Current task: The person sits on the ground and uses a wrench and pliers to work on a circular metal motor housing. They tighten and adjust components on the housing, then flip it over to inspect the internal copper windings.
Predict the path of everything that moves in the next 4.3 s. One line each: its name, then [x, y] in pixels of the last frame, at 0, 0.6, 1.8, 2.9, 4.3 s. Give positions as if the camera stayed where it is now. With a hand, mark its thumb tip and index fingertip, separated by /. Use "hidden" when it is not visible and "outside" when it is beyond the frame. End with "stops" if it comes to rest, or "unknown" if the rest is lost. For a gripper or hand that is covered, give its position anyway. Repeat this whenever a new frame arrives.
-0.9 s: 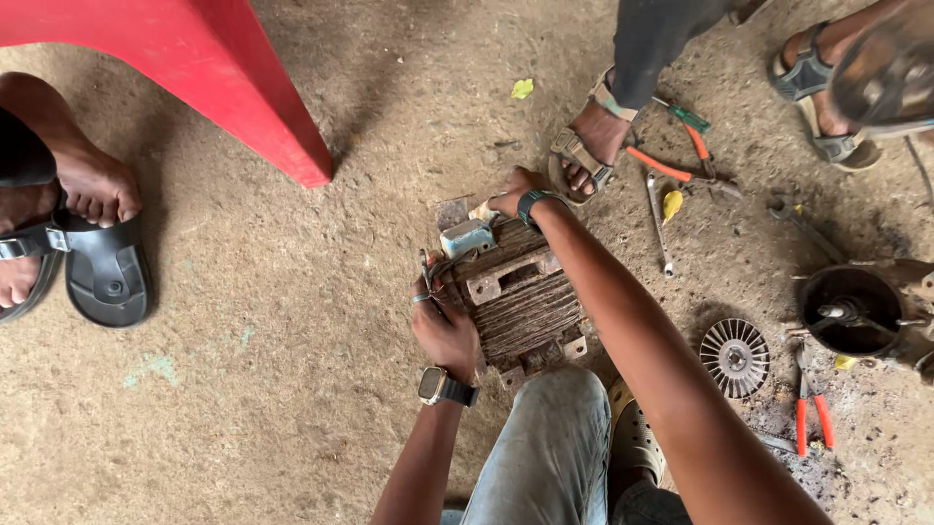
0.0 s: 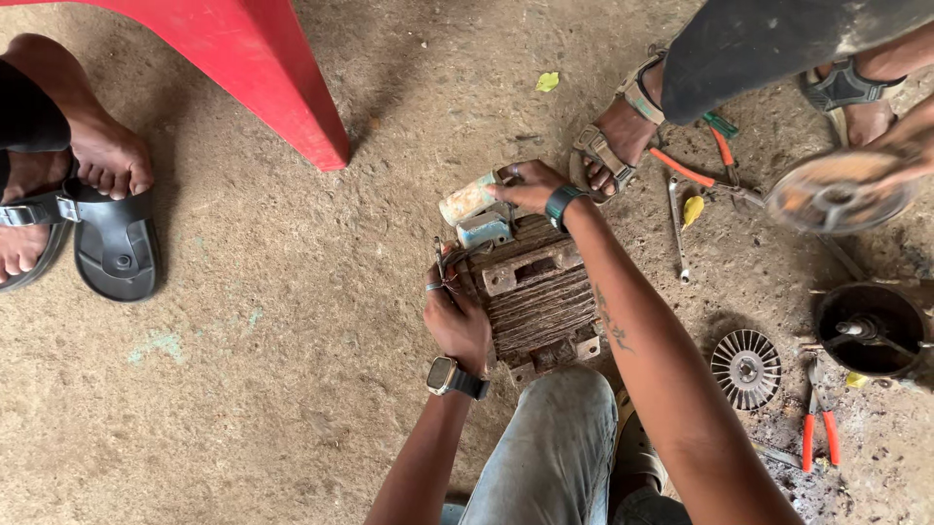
ribbed metal motor housing: [531, 296] [530, 298] [531, 334] [527, 339] [476, 367]
white cylindrical capacitor: [470, 198] [478, 206] [510, 270] [517, 270] [446, 359]
small metal cutting pliers: [442, 265] [438, 270] hidden [423, 431] hidden
left hand: [446, 280]/[445, 259] [444, 276]/[442, 250] [492, 389]/[477, 367] [425, 445]/[430, 425] [398, 322]/[408, 315]
right hand: [474, 188]/[494, 172] [595, 189]/[586, 181] [567, 355]/[591, 320] [626, 327]/[619, 334] [546, 343]/[535, 329]

